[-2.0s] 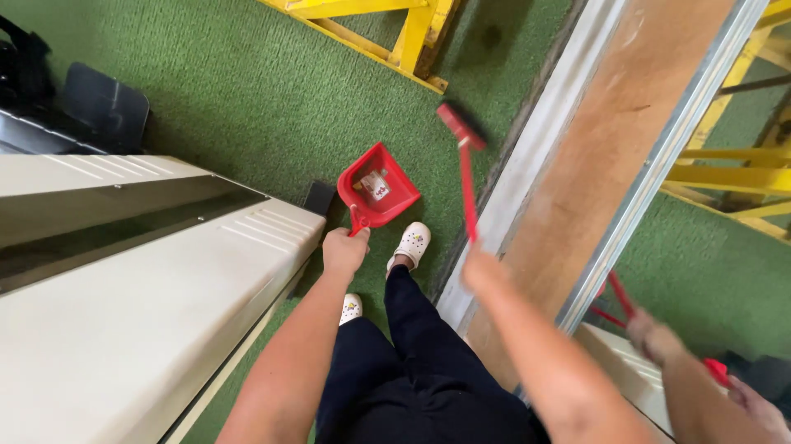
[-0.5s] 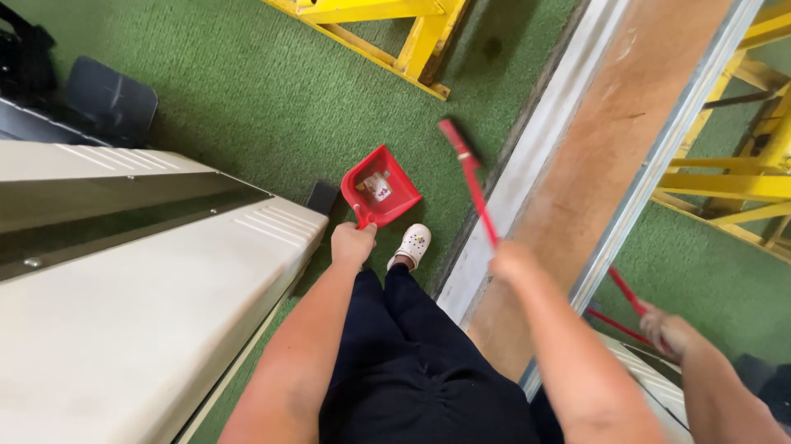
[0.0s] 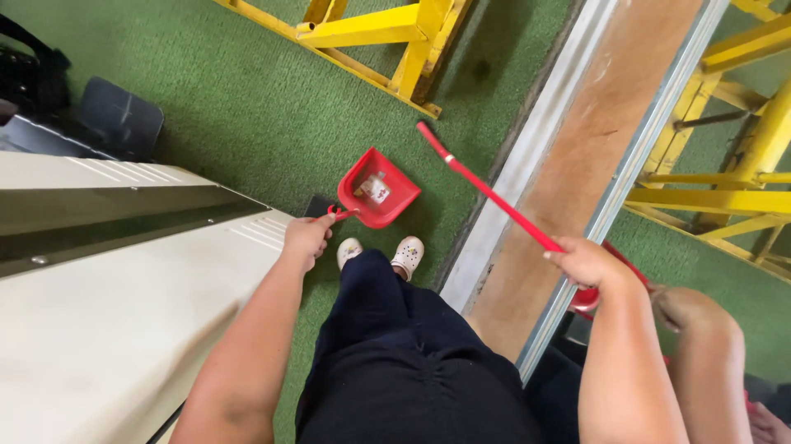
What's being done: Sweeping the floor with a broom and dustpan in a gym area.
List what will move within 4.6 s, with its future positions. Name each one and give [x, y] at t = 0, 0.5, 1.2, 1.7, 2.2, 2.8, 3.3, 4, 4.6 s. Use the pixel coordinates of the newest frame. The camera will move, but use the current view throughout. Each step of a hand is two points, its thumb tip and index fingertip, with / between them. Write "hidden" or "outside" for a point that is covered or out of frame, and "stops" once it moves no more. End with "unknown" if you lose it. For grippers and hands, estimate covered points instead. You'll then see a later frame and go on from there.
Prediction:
red broom with black bristles: [486, 190] [488, 179] [429, 152] [424, 138] [349, 112] [372, 109] [434, 151] [432, 140] [370, 114]
red long-handled dustpan: [377, 190] [352, 103] [314, 74] [305, 63] [297, 56] [295, 57] [294, 57] [293, 51] [302, 60]
left hand: [333, 215]/[329, 230] [325, 133]/[315, 148] [304, 103]/[297, 107] [298, 93]/[291, 100] [295, 87]/[290, 95] [298, 87]/[293, 94] [298, 79]/[289, 90] [298, 79]/[290, 90] [287, 93]/[281, 106]
right hand: [544, 257]/[542, 252] [511, 241]/[515, 246] [420, 201]/[422, 203] [463, 202]/[462, 198] [379, 162]/[379, 163] [383, 163]/[381, 166] [459, 206]/[459, 206] [468, 196]/[463, 198] [408, 175]/[411, 178]

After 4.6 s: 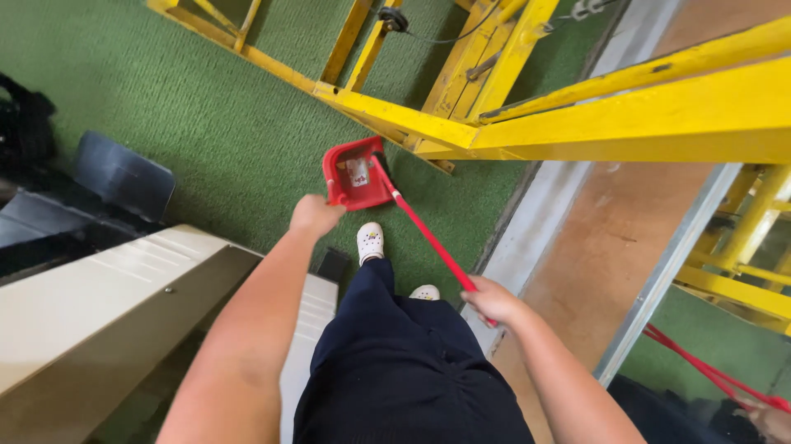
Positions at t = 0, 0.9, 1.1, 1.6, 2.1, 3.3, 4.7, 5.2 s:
red broom with black bristles: [421, 227] [617, 199] [630, 172] [660, 74] [577, 131] [627, 72] [660, 94] [591, 151]
red long-handled dustpan: [356, 174] [495, 208] [549, 197] [550, 136] [551, 124] [551, 127] [560, 128] [568, 116]
left hand: [342, 209]/[334, 218] [469, 243]/[457, 257] [497, 232]/[490, 244] [539, 172]/[542, 189] [554, 156]/[554, 170] [554, 158]/[552, 169] [549, 167]/[547, 179] [566, 162]/[561, 171]
right hand: [462, 296]/[461, 292] [613, 280]/[609, 275] [627, 245]/[623, 241] [657, 134]/[653, 143] [596, 167]/[590, 166] [654, 109]/[642, 106] [673, 160]/[661, 161] [597, 217]/[589, 203]

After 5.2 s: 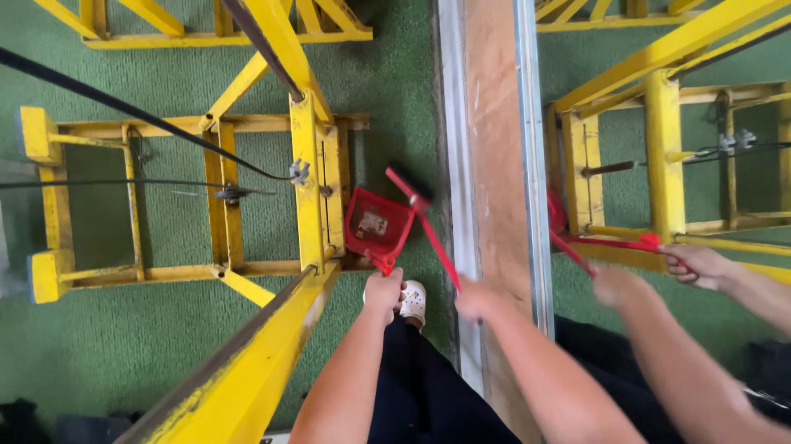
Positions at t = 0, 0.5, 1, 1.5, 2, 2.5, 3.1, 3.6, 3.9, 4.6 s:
red broom with black bristles: [430, 232] [448, 174] [441, 191] [462, 138] [454, 183] [461, 144] [463, 178] [463, 232] [465, 170] [463, 174]
red long-handled dustpan: [377, 226] [379, 223] [399, 224] [413, 221] [416, 218] [418, 220] [416, 223] stops
left hand: [400, 267]/[400, 278] [402, 266]/[403, 273] [397, 276]/[397, 288] [469, 268]/[466, 272] [472, 263]/[471, 268] [476, 270]/[477, 276] [473, 273]/[470, 274] [465, 266]/[465, 271] [464, 272]/[464, 276] [462, 278]/[461, 280]
right hand: [465, 298]/[459, 279] [466, 246]/[470, 225] [484, 276]/[483, 278] [493, 199]/[496, 205] [481, 262]/[484, 259] [487, 219]/[494, 195] [500, 254]/[496, 236] [504, 293]/[504, 288] [511, 243]/[508, 229] [513, 215]/[510, 209]

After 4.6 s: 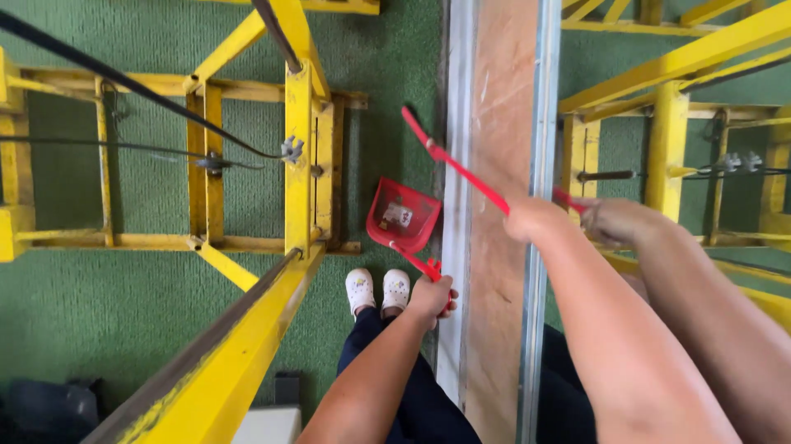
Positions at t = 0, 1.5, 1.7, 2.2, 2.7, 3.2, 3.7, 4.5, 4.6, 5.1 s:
red broom with black bristles: [461, 170] [458, 244] [460, 288] [440, 222] [429, 361] [428, 311] [417, 437] outside outside [391, 403]
red long-handled dustpan: [402, 217] [403, 234] [406, 250] [410, 284] [403, 320] [393, 346] [423, 360] [435, 335] [437, 335] [444, 346]
left hand: [450, 278]/[448, 280] [372, 304]/[371, 316] [363, 311]/[353, 323] [321, 349]/[311, 358] [303, 374]/[297, 373] [288, 391]/[282, 386] [347, 345]/[332, 343] [427, 294]/[420, 286] [435, 292]/[428, 286] [434, 314]/[427, 314]
right hand: [509, 218]/[507, 211] [509, 340]/[516, 341] [477, 415]/[482, 400] [427, 301]/[436, 287] outside/[422, 433] [401, 381]/[401, 372] outside outside outside [329, 385]/[343, 389]

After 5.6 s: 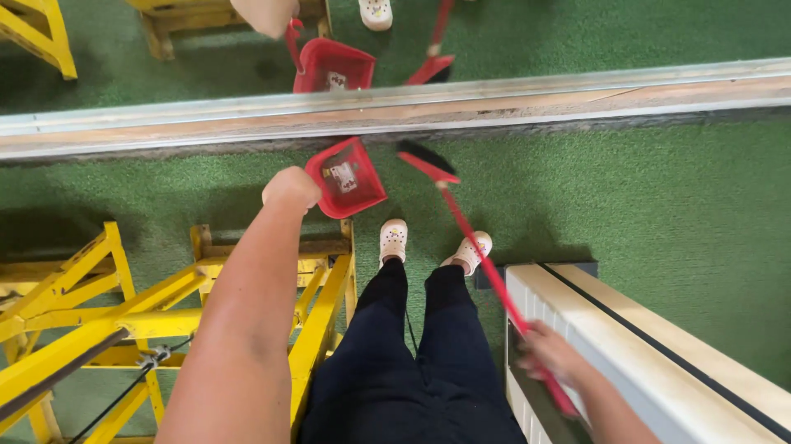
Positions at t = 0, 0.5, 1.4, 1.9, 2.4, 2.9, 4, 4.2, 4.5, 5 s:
red broom with black bristles: [472, 241] [448, 214] [425, 215] [513, 223] [410, 210] [439, 214] [356, 173] [331, 185] [277, 196] [360, 181]
red long-handled dustpan: [345, 178] [341, 176] [337, 181] [323, 181] [303, 177] [293, 180] [293, 234] [322, 240] [365, 278] [402, 343]
left hand: [307, 197]/[308, 203] [313, 195]/[305, 204] [313, 199]/[300, 204] [248, 207]/[232, 221] [276, 194]/[257, 190] [250, 220]/[239, 220] [305, 270]/[310, 292] [360, 298]/[374, 312] [439, 331]/[449, 332] [466, 354]/[481, 354]
right hand: [528, 334]/[523, 328] [447, 266]/[461, 254] [430, 267]/[442, 244] [557, 295]/[561, 266] [400, 267]/[412, 252] [496, 284]/[491, 249] [465, 177]/[434, 157] [415, 157]/[390, 154] [349, 158]/[349, 158] [423, 146]/[429, 142]

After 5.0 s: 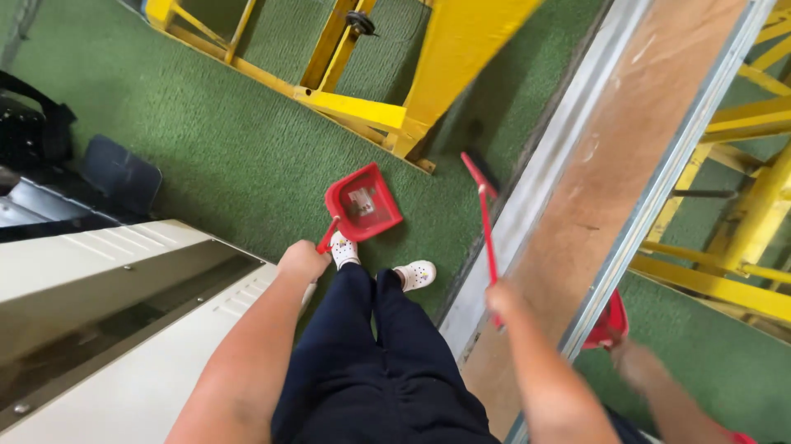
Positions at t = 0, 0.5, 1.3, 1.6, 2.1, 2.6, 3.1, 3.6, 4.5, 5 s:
red broom with black bristles: [487, 228] [406, 251] [355, 247] [397, 250] [352, 213] [272, 175] [168, 91] [150, 62] [174, 89] [219, 165]
red long-handled dustpan: [363, 203] [342, 203] [271, 202] [261, 201] [240, 180] [204, 182] [191, 184] [187, 174] [197, 176] [202, 197]
left hand: [329, 258]/[317, 268] [310, 245]/[301, 250] [261, 227]/[257, 229] [245, 219]/[238, 213] [238, 200]/[230, 198] [177, 223]/[176, 226] [200, 243]/[204, 249] [220, 213]/[225, 221] [222, 208]/[232, 211] [234, 226]/[245, 227]
right hand: [489, 293]/[488, 298] [433, 319]/[430, 306] [369, 292]/[371, 289] [457, 309]/[457, 298] [354, 230]/[357, 231] [334, 231]/[340, 208] [233, 106]/[231, 96] [232, 43]/[246, 40] [266, 58]/[245, 45] [295, 144]/[285, 131]

